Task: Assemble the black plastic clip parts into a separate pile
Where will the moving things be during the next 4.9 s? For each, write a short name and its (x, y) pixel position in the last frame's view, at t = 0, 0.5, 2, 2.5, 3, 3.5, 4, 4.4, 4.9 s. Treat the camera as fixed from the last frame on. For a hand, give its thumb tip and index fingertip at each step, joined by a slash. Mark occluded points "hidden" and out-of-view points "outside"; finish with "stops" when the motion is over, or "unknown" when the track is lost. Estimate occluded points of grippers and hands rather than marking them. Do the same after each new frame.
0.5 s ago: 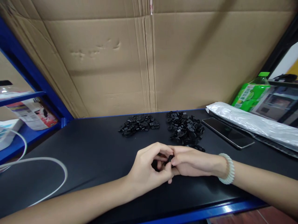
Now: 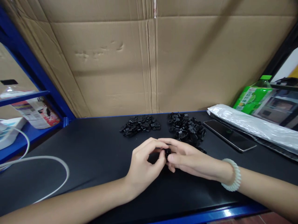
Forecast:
small black plastic clip: (167, 152) (164, 144) hidden hidden hidden hidden hidden hidden hidden
small black plastic clip: hidden hidden hidden hidden hidden (157, 140) (167, 154) (169, 157) (171, 158)
left hand: (163, 153)/(169, 150) (158, 142)/(160, 138) (147, 134)/(151, 133) (146, 140)/(152, 139) (146, 143)/(152, 142) (158, 145)/(161, 139) (170, 161)/(173, 150) (174, 163)/(175, 155) (173, 162)/(176, 158)
right hand: (167, 159)/(159, 143) (171, 151)/(162, 141) (172, 147)/(164, 149) (170, 152)/(162, 154) (171, 151)/(163, 152) (167, 152)/(161, 142) (169, 157)/(162, 149) (170, 162)/(159, 148) (171, 164)/(157, 150)

